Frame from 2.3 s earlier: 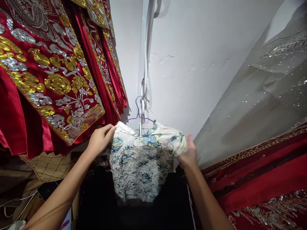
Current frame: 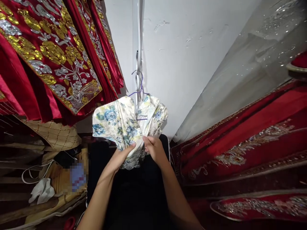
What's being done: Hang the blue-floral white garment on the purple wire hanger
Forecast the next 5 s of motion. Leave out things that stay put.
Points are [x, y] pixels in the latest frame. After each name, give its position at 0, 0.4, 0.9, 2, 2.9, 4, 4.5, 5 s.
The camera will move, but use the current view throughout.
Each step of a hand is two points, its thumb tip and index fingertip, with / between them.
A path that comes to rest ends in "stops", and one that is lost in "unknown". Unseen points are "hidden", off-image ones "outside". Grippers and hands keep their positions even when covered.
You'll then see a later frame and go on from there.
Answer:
blue-floral white garment: [131, 129] [129, 132] [133, 126] [138, 136] [143, 126] [150, 140] [139, 148] [127, 142]
left hand: [135, 143]/[133, 137] [124, 141]/[111, 134] [138, 146]/[140, 143] [144, 113]/[145, 114] [106, 117]/[105, 125] [151, 134]/[149, 134] [135, 128]/[141, 131] [114, 146]/[110, 143]
right hand: [144, 137]/[147, 148] [143, 142]/[144, 152] [140, 143]/[138, 149] [146, 114]/[143, 121] [134, 137]/[134, 144] [157, 122]/[156, 120] [138, 133]/[135, 134] [140, 119]/[137, 115]

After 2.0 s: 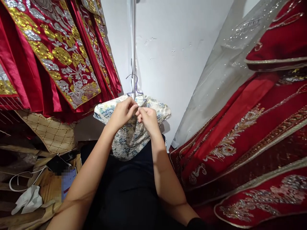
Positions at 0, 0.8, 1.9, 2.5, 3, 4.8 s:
blue-floral white garment: [132, 128] [137, 123] [144, 136] [133, 141] [123, 141] [133, 127]
left hand: [137, 106]/[137, 107] [102, 116]/[101, 123] [143, 124]/[142, 126] [129, 122]/[136, 127] [110, 144]/[106, 142] [112, 102]/[109, 106]
right hand: [138, 108]/[136, 115] [128, 131]/[128, 138] [151, 120]/[150, 119] [131, 124]/[129, 127] [135, 118]/[133, 116] unknown

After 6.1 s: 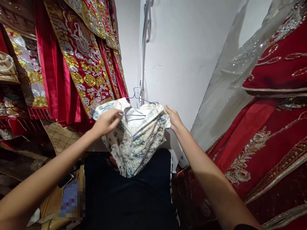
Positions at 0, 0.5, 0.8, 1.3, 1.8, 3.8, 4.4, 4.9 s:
blue-floral white garment: [134, 136] [143, 140] [139, 138] [136, 138] [138, 140] [139, 142] [133, 149] [127, 157]
purple wire hanger: [138, 107] [141, 118] stops
left hand: [120, 121]/[124, 114] [141, 152]/[137, 156] [142, 154]/[135, 156] [141, 151]/[141, 150] [136, 134]/[136, 134] [119, 118]/[120, 118] unknown
right hand: [165, 106]/[163, 111] [176, 121]/[175, 122] [145, 154]/[146, 154] [139, 155]/[143, 161] [136, 155]/[140, 163] unknown

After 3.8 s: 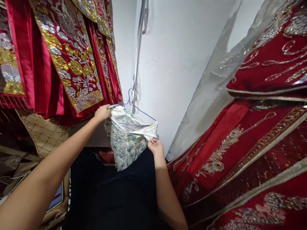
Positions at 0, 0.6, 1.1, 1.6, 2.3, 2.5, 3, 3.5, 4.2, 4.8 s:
blue-floral white garment: [129, 136] [122, 143] [116, 151] [123, 156] [133, 159] [132, 140] [124, 145] [119, 146] [117, 143] [131, 137]

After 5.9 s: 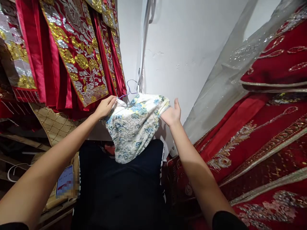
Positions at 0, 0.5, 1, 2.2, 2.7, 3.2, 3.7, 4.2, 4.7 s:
blue-floral white garment: [134, 127] [102, 145] [132, 126] [130, 129] [131, 128] [134, 127] [132, 127] [135, 128] [132, 125]
purple wire hanger: [131, 97] [109, 107] [148, 101] [138, 104] stops
left hand: [116, 100]/[118, 101] [115, 93]/[127, 104] [121, 113]/[126, 113] [128, 137]/[129, 139] [118, 143]/[110, 134] [130, 153]/[131, 154] [133, 152]/[133, 152] [144, 114]/[143, 115] [103, 109]/[104, 113]
right hand: [176, 98]/[157, 99] [133, 130]/[134, 109] [155, 114]/[163, 102] [130, 143]/[130, 148] [130, 151]/[130, 156] [132, 150]/[131, 155] [139, 113]/[137, 115] [144, 115]/[143, 120] [136, 128]/[135, 133]

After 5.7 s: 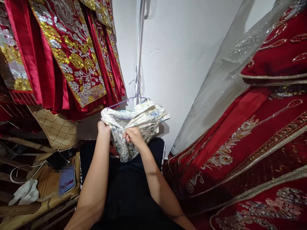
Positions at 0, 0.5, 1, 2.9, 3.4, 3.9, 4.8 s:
blue-floral white garment: [133, 127] [139, 125] [144, 131] [128, 137] [123, 139] [125, 140] [128, 140]
purple wire hanger: [134, 105] [134, 105] [134, 105] [138, 108] [135, 108] [139, 109] [145, 112]
right hand: [127, 133]/[125, 138] [145, 128]/[146, 130] [153, 131]/[155, 135] [147, 120]/[148, 121] [142, 122]/[144, 123] [146, 122]/[148, 123] [141, 127]/[142, 130]

